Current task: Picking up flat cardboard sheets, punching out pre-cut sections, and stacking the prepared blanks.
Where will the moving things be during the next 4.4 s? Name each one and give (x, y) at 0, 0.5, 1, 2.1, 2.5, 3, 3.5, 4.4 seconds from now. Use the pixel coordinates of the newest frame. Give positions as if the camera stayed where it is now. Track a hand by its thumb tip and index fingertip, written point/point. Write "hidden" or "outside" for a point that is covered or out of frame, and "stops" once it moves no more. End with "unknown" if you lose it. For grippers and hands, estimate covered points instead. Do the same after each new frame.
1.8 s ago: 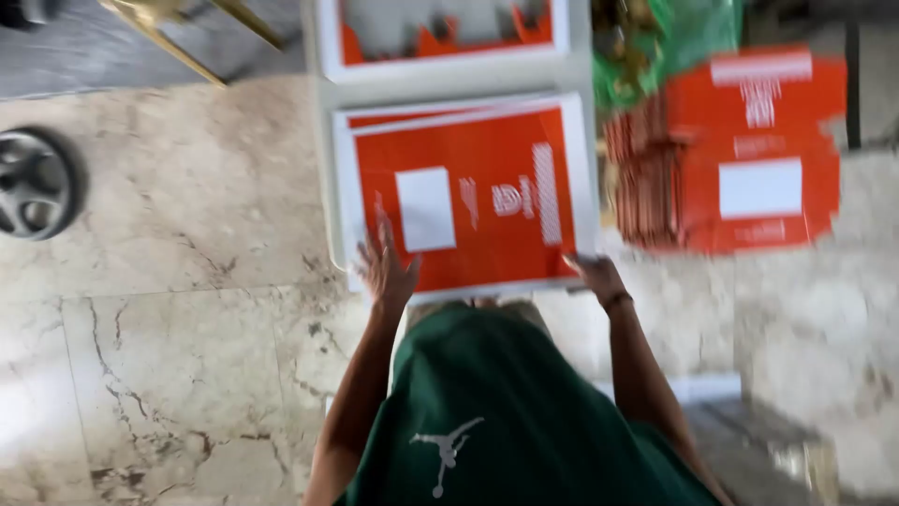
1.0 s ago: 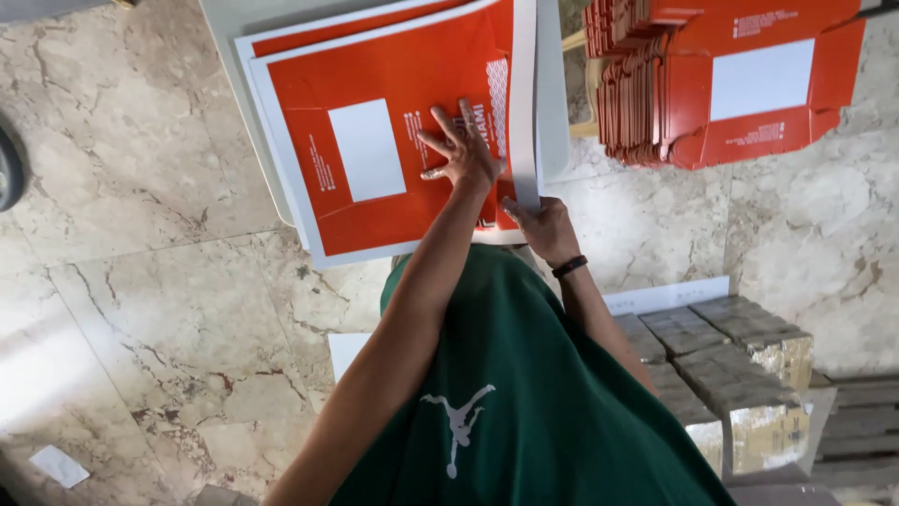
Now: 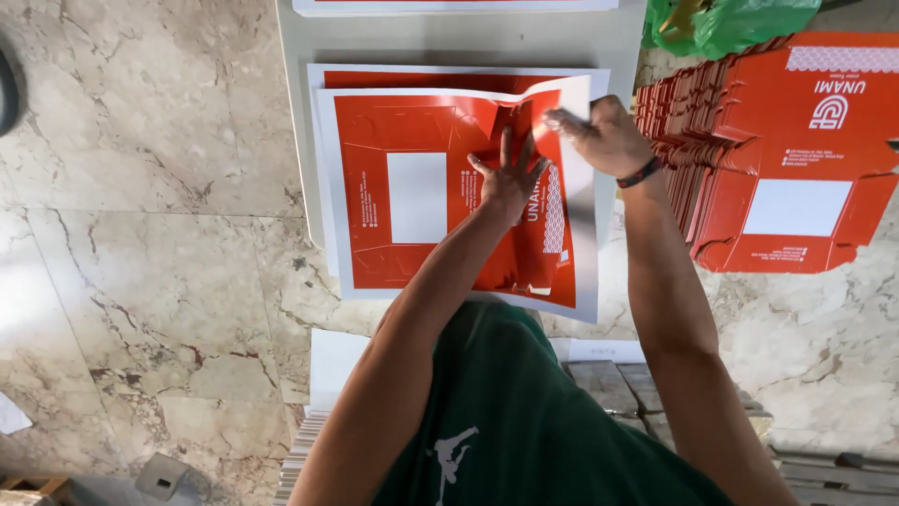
red printed cardboard box blank: (458, 194) (456, 188) (465, 189) (481, 204) (479, 197) (477, 203) (477, 208) (481, 213)
left hand: (512, 220)/(546, 155) (479, 225)/(525, 199) (428, 267)/(494, 253) (480, 255)/(533, 240) (461, 241)/(498, 231) (396, 276)/(438, 232) (388, 259)/(434, 217) (363, 167)/(361, 128)
right hand: (554, 115)/(566, 136) (663, 260)/(642, 255) (464, 277)/(476, 271) (493, 283)/(487, 287) (495, 279)/(477, 286) (406, 299)/(413, 294) (404, 286)/(400, 293) (428, 285)/(427, 287)

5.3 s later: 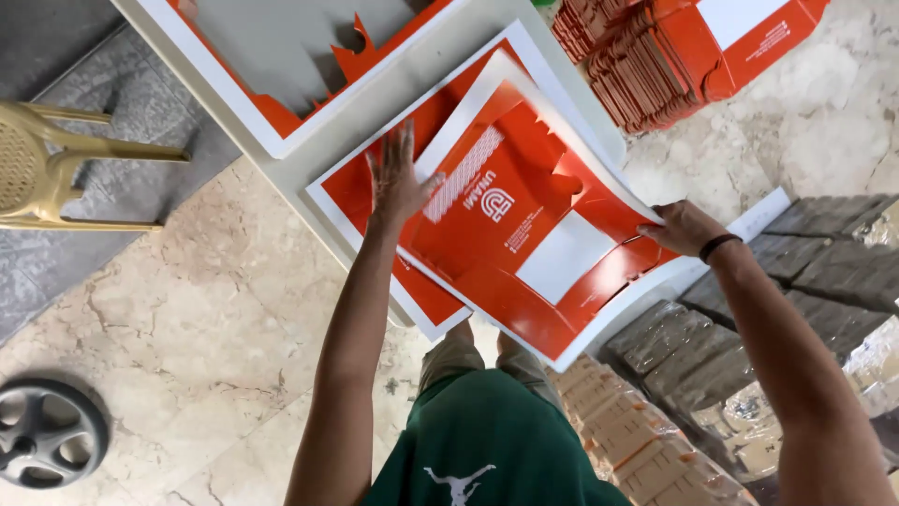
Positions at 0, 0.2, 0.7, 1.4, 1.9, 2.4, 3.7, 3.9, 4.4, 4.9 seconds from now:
red printed cardboard box blank: (531, 229) (526, 229) (475, 227) (478, 215) (474, 213) (479, 208) (486, 219) (489, 214) (487, 214) (477, 207)
left hand: (447, 176)/(410, 122) (432, 212)/(398, 167) (394, 282)/(346, 253) (592, 242)/(576, 188) (580, 221)/(570, 179) (566, 214)/(568, 176) (551, 195)/(543, 148) (438, 182)/(394, 159) (361, 203)/(338, 190) (567, 244)/(584, 202)
right hand: (639, 231)/(650, 228) (627, 192)/(639, 187) (583, 176)/(603, 150) (583, 201)/(608, 206) (580, 194)/(612, 206) (627, 189)/(616, 211) (600, 233)/(606, 246) (635, 205)/(670, 195) (607, 211)/(628, 201) (592, 208)/(618, 205)

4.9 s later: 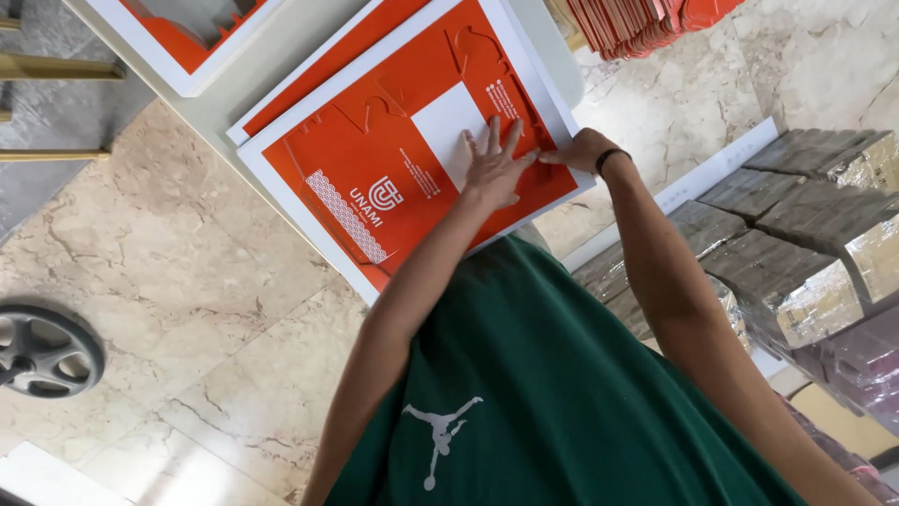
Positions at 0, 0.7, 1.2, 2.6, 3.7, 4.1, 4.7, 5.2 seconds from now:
red printed cardboard box blank: (419, 155) (416, 161) (411, 155) (433, 161) (437, 157) (433, 150) (427, 151) (426, 154)
left hand: (512, 197)/(531, 151) (524, 190)/(523, 148) (508, 178)/(532, 144) (476, 224)/(446, 154) (463, 215)/(452, 151) (446, 199)/(435, 155) (384, 250)/(347, 263) (378, 249)/(348, 261)
right hand: (539, 158)/(570, 152) (529, 175)/(550, 172) (570, 148)/(575, 158) (486, 216)/(496, 209) (472, 210)/(486, 229) (489, 216)/(494, 242) (552, 137)/(587, 110) (531, 98)/(564, 72)

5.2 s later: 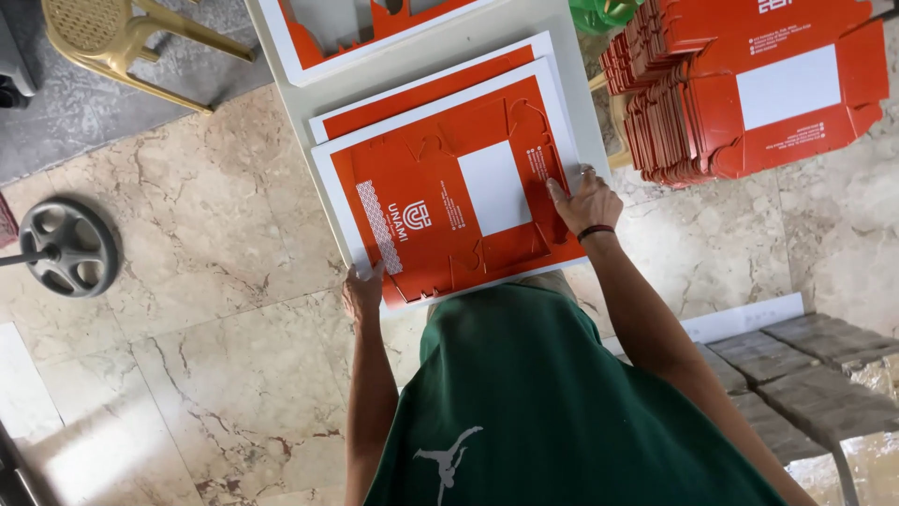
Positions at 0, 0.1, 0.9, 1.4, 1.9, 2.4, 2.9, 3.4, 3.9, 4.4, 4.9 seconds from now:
red printed cardboard box blank: (454, 200) (452, 198) (453, 201) (452, 194) (455, 202) (455, 202) (455, 202) (455, 202) (452, 198) (465, 197) (486, 209)
red and white cardboard offcut frame: hidden hidden hidden (426, 155) outside outside outside outside stops
left hand: (381, 261)/(353, 263) (379, 263)/(351, 264) (368, 272)/(343, 264) (342, 238)/(311, 230) (277, 52)/(235, 39) (291, 12)/outside (331, 82)/(332, 67) (333, 123)/(288, 96) (401, 224)/(355, 210) (367, 221)/(361, 202) (385, 223)/(376, 200)
right hand: (550, 181)/(586, 172) (548, 177)/(582, 170) (557, 181)/(577, 167) (557, 146)/(574, 126) outside outside (464, 23)/(463, 6) (496, 75)/(500, 46) (525, 190)/(548, 158) (566, 172)/(570, 167) (592, 208)/(601, 188)

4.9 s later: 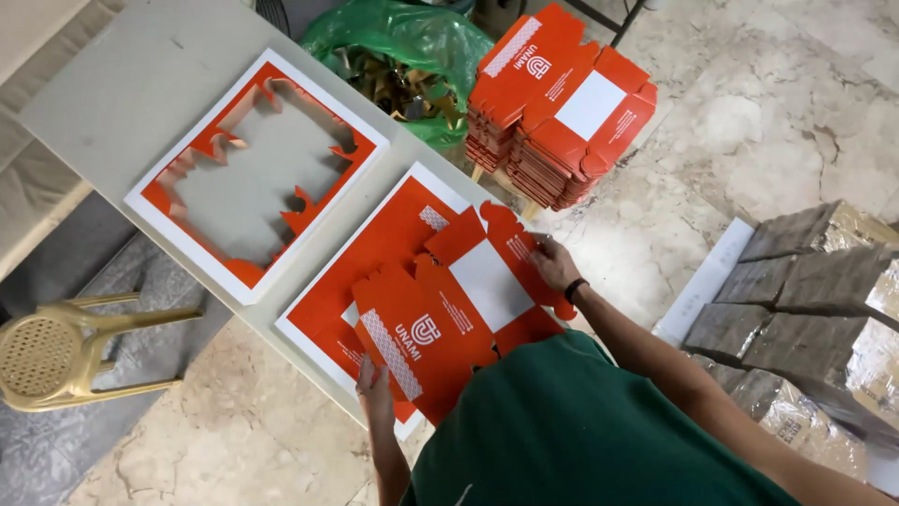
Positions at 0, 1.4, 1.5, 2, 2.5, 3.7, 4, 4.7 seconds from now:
red printed cardboard box blank: (458, 304) (538, 90) (554, 84) stops
red pre-cut cardboard sheet with white border: (372, 260) (372, 260) (372, 260) (372, 260) (372, 260) (404, 295) stops
left hand: (385, 366)/(367, 352) (509, 98)/(494, 96) (518, 141)/(513, 133) (415, 401)/(386, 428) (378, 414)/(361, 415) (362, 415)/(356, 415) (364, 412)/(356, 415) (371, 386)/(362, 385)
right hand: (535, 254)/(530, 237) (579, 150)/(583, 147) (518, 146)/(518, 143) (439, 177)/(434, 178) (591, 207)/(589, 205) (519, 268)/(531, 254) stops

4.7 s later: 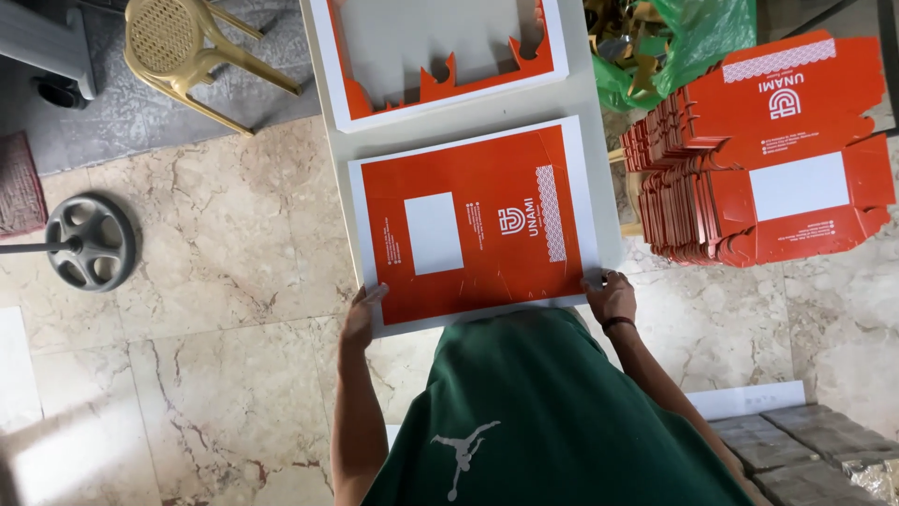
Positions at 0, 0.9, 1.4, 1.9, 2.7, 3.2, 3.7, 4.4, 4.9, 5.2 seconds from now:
red pre-cut cardboard sheet with white border: (472, 225) (451, 244) (457, 237) (464, 223) (465, 228) (457, 227) (464, 232) (485, 244) (488, 251) (487, 243)
left hand: (398, 277)/(391, 268) (368, 318)/(355, 302) (498, 269)/(463, 224) (542, 268)/(514, 210) (516, 249)/(530, 191) (504, 235)/(530, 194) (450, 297)/(507, 285) (487, 300)/(529, 282) (498, 287)/(539, 263) (487, 280)/(515, 262)
right hand: (582, 282)/(600, 275) (568, 314)/(569, 316) (568, 285)/(580, 290) (569, 305)/(573, 311) (536, 146)/(547, 160) (636, 180)/(630, 191) (492, 302)/(500, 311) (518, 312)/(516, 331) (512, 314)/(511, 310) (519, 307)/(512, 325)

